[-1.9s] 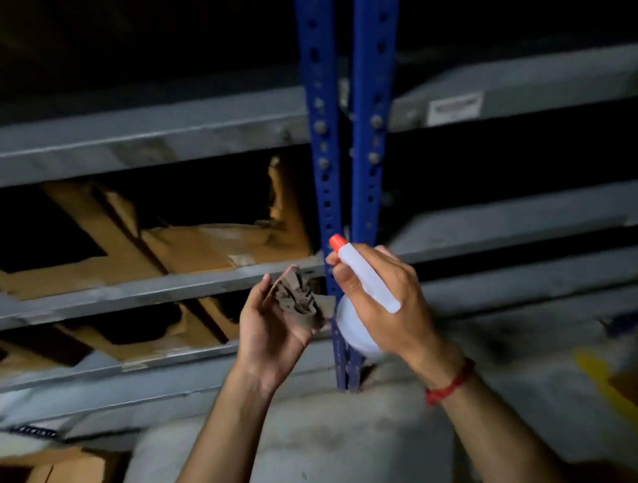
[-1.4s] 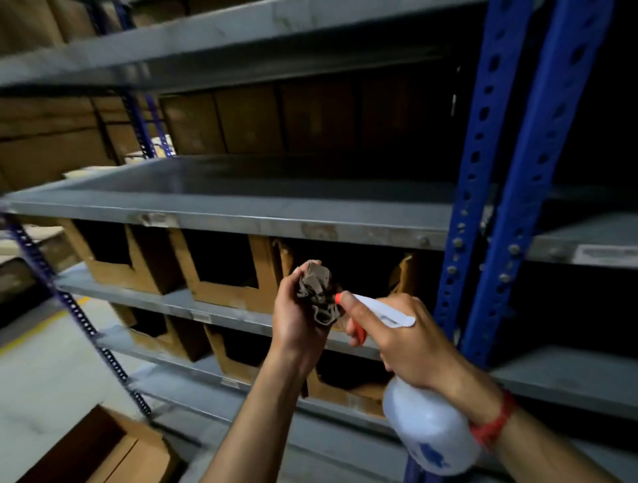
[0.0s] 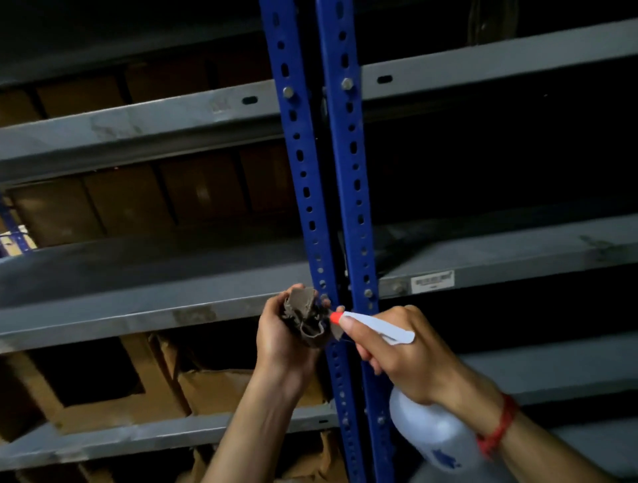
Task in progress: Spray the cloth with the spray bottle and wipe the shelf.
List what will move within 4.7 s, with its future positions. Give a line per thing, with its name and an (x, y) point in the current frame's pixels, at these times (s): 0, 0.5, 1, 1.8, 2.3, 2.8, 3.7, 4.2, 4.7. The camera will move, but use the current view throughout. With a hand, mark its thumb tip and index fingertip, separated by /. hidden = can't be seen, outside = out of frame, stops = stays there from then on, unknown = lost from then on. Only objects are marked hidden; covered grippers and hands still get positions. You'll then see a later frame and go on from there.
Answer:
white spray bottle with red nozzle: (427, 403) (494, 285) (459, 218) (458, 209) stops
crumpled grey cloth: (307, 317) (419, 254) (406, 245) (409, 229) (282, 157) (250, 100) (153, 131) (228, 75) (220, 86)
left hand: (294, 291)/(310, 287) (420, 226)/(434, 233) (413, 230)/(416, 234) (425, 230)/(424, 209) (240, 102)/(274, 99) (149, 150)/(133, 118) (146, 145)/(127, 112) (144, 140)/(131, 112) (146, 140)/(133, 115)
right hand: (341, 317)/(370, 363) (480, 158)/(459, 179) (445, 138)/(440, 156) (420, 245)/(409, 214) (282, 169)/(279, 126) (226, 107)/(238, 68) (159, 122)/(144, 96) (192, 85)/(192, 66) (207, 78)/(217, 60)

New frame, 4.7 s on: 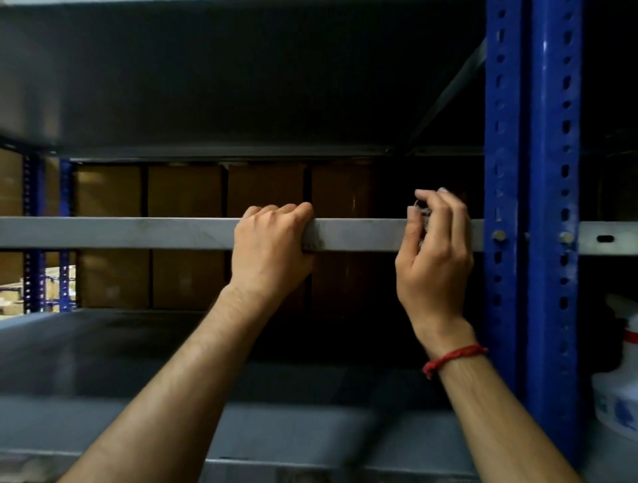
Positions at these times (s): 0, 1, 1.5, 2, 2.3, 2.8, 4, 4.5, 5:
crumpled grey cloth: (425, 217) (315, 215) (248, 218) (161, 219) (110, 219) (89, 221) hidden hidden hidden
left hand: (309, 250)/(307, 225) (167, 252)/(145, 225) (125, 253)/(127, 217) (57, 247)/(59, 216) outside outside outside outside outside
right hand: (418, 209)/(424, 193) (308, 211)/(316, 198) (238, 209)/(247, 200) (113, 221)/(114, 203) (102, 218)/(116, 205) (77, 215)/(96, 203) outside outside outside

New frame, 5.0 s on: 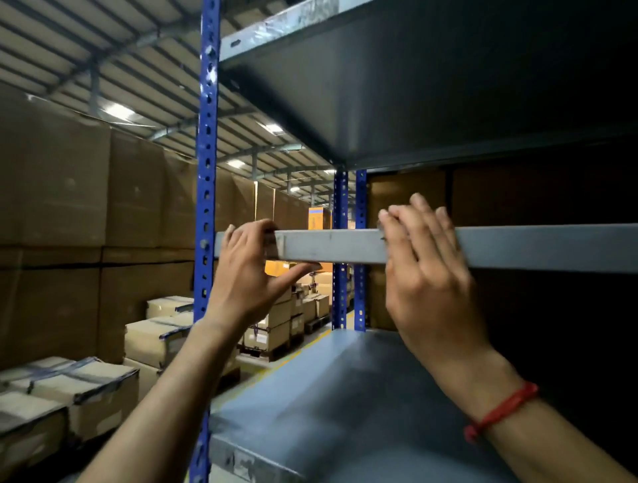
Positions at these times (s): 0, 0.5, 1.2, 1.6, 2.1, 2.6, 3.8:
crumpled grey cloth: hidden hidden (260, 235) (204, 243) (219, 235) (229, 246) (197, 255)
left hand: (312, 262)/(279, 229) (296, 262)/(278, 231) (276, 268)/(256, 219) (202, 256)/(190, 220) (207, 256)/(196, 227) (220, 251)/(215, 218) (200, 271)/(197, 247)
right hand: (410, 248)/(400, 207) (341, 249)/(322, 216) (258, 227)/(252, 184) (253, 256)/(253, 223) (248, 256)/(269, 233) (246, 256)/(262, 225) (267, 256)/(301, 231)

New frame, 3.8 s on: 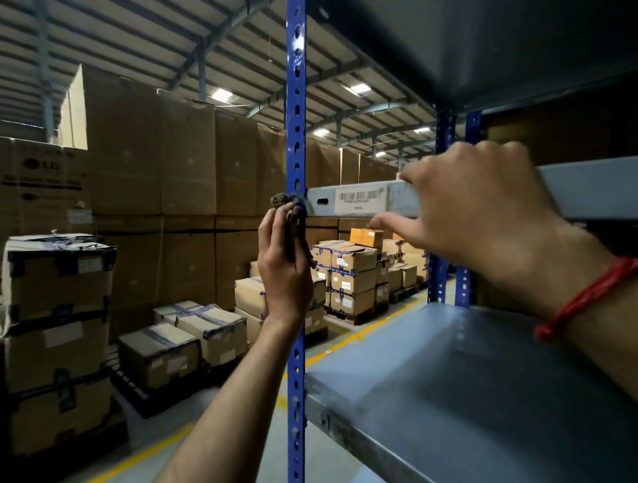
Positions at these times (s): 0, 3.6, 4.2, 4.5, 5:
crumpled grey cloth: (291, 214) outside outside outside outside
left hand: (294, 231)/(290, 206) (342, 460)/(343, 400) (390, 471)/(370, 414) outside/(407, 431) outside/(415, 438)
right hand: (371, 210)/(413, 178) (414, 479)/(415, 433) outside/(433, 439) outside outside

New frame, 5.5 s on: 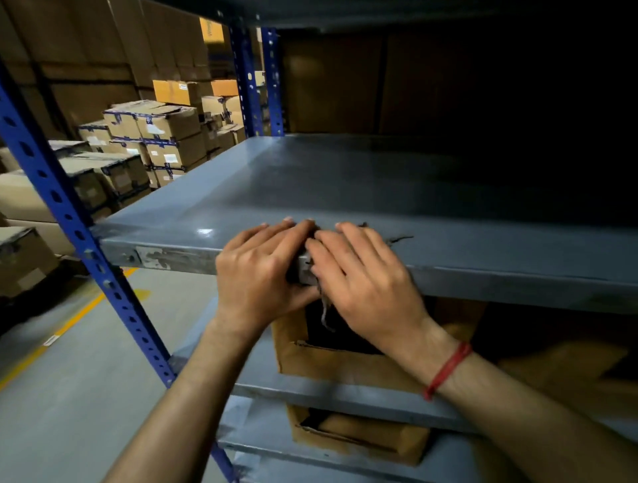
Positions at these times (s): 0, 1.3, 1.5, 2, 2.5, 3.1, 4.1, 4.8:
crumpled grey cloth: (321, 274) (492, 282) (565, 300) (570, 288) outside outside outside outside
left hand: (329, 265)/(304, 223) (431, 292)/(429, 229) (430, 296)/(431, 235) (433, 297)/(431, 234) outside outside outside outside
right hand: (320, 254)/(320, 233) (511, 266)/(497, 239) (610, 278)/(585, 249) (603, 272)/(574, 251) outside outside outside outside

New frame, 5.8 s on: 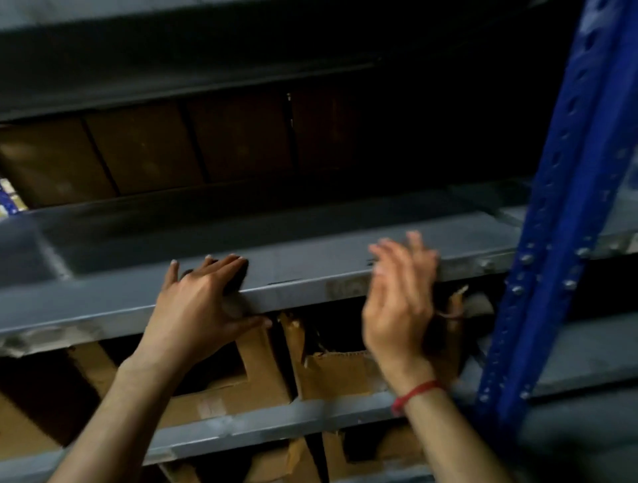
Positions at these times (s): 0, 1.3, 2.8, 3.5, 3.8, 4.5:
crumpled grey cloth: (379, 264) (541, 201) (427, 224) (478, 238) (481, 225) (491, 235)
left hand: (270, 322)/(249, 249) (471, 285)/(472, 213) (436, 261)/(410, 204) (414, 287)/(413, 222) (411, 289)/(411, 227) (414, 287)/(417, 229)
right hand: (383, 266)/(376, 248) (539, 194)/(574, 154) (424, 222)/(427, 225) (486, 247)/(495, 247) (479, 213)/(481, 218) (514, 236)/(506, 235)

